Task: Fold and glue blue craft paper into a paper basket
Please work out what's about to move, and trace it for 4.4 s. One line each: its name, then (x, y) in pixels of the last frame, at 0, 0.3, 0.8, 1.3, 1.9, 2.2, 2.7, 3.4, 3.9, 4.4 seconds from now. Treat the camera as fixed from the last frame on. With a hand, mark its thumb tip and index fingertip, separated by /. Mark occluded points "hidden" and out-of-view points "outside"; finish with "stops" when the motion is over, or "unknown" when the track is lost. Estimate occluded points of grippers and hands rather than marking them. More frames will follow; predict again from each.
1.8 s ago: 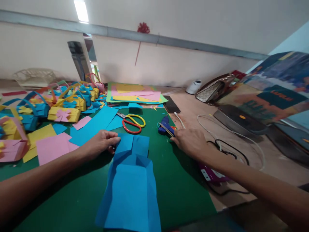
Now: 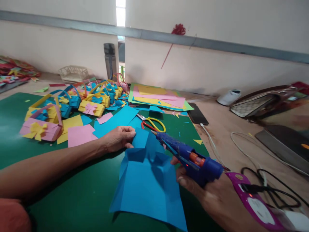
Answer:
blue craft paper sheet: (147, 180) (145, 176) (139, 178) (139, 178) (144, 182) (143, 183) (146, 187) (144, 189) (144, 189) (150, 192)
dark blue hot glue gun: (192, 162) (179, 161) (176, 159) (176, 157) (182, 151) (199, 133) (184, 138) (182, 141) (184, 141) (185, 142)
left hand: (139, 133)/(133, 135) (140, 133)/(133, 135) (141, 134)/(134, 135) (141, 134)/(134, 135) (141, 135)/(134, 136) (142, 135)/(135, 136) (149, 150)/(143, 144) (155, 147)/(153, 144) (156, 142)/(153, 145) (158, 149)/(152, 143)
right hand: (175, 170)/(174, 164) (171, 171)/(168, 152) (170, 169)/(166, 150) (170, 167)/(166, 146) (173, 161)/(170, 146) (181, 142)/(178, 137) (167, 148)/(171, 142) (165, 150)/(168, 146) (167, 151)/(170, 147) (167, 150)/(171, 152)

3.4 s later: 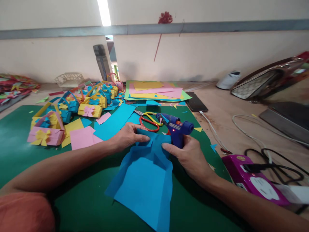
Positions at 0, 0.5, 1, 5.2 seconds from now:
blue craft paper sheet: (145, 179) (145, 178) (150, 180) (152, 187)
dark blue hot glue gun: (178, 130) (179, 130) (180, 130) (183, 125)
right hand: (162, 141)/(166, 136) (163, 141)/(168, 138) (163, 140)/(169, 141) (194, 130)/(187, 118)

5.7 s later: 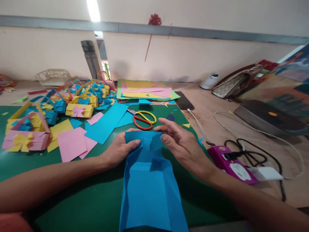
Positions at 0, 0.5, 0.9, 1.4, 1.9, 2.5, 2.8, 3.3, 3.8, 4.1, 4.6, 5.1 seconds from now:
blue craft paper sheet: (149, 184) (148, 176) (148, 179) (148, 182) (149, 185) (147, 190) (146, 186) (147, 184) (148, 179) (146, 172) stops
left hand: (143, 140)/(144, 135) (142, 137)/(140, 138) (146, 140)/(141, 144) (147, 144)/(142, 145) (150, 149)/(144, 149) (152, 152)/(142, 154) (151, 149)/(144, 149) (148, 143)/(144, 145) (145, 137)/(141, 144) (139, 131)/(132, 140) (130, 116)/(121, 130) (134, 126)/(130, 122)
right hand: (160, 133)/(156, 120) (151, 144)/(149, 144) (150, 146)/(147, 141) (149, 144)/(148, 145) (148, 142)/(150, 144) (149, 141)/(152, 147) (162, 124)/(152, 128) (152, 135)/(160, 148) (152, 141)/(157, 152) (157, 133)/(160, 138) (169, 126)/(175, 141) (160, 134)/(166, 118)

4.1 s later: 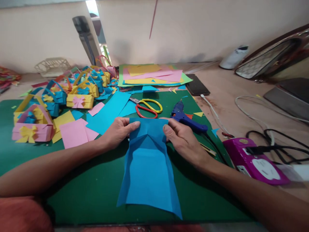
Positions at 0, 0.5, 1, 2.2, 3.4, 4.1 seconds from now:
blue craft paper sheet: (149, 166) (149, 164) (149, 164) (161, 187) (164, 194) (168, 187)
left hand: (141, 122)/(134, 132) (129, 104)/(121, 121) (135, 116)/(131, 112) (147, 149)/(146, 128) (140, 150)/(141, 143) unknown
right hand: (162, 123)/(166, 130) (176, 115)/(183, 133) (165, 124)/(174, 105) (152, 148)/(157, 146) (161, 148)/(154, 151) (160, 143)/(157, 148)

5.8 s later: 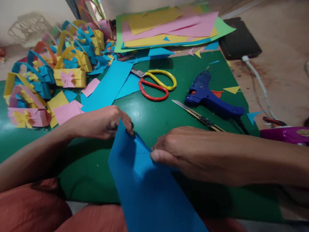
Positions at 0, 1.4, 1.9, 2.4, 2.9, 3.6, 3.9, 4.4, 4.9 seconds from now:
blue craft paper sheet: (150, 184) (179, 190) (178, 191) (180, 194) (177, 193) (178, 190) (179, 190) (180, 190) (183, 189)
left hand: (124, 136)/(131, 143) (119, 137)/(133, 143) (130, 137)/(130, 144) stops

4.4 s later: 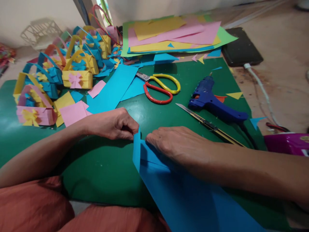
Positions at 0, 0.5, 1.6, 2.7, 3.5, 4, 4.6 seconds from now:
blue craft paper sheet: (184, 193) (187, 192) (189, 194) (160, 193) (165, 153) (170, 140) (158, 86)
left hand: (136, 140)/(134, 143) (135, 139)/(132, 143) (135, 138)/(136, 140) (144, 138)/(139, 139) (141, 122)/(133, 127) (143, 125)/(138, 132) (147, 118)/(136, 140)
right hand: (165, 152)/(155, 150) (158, 152)/(149, 147) (157, 156)/(145, 150) (159, 147)/(154, 140) (168, 124)/(157, 101) (182, 92)/(153, 81) (160, 154)/(150, 139)

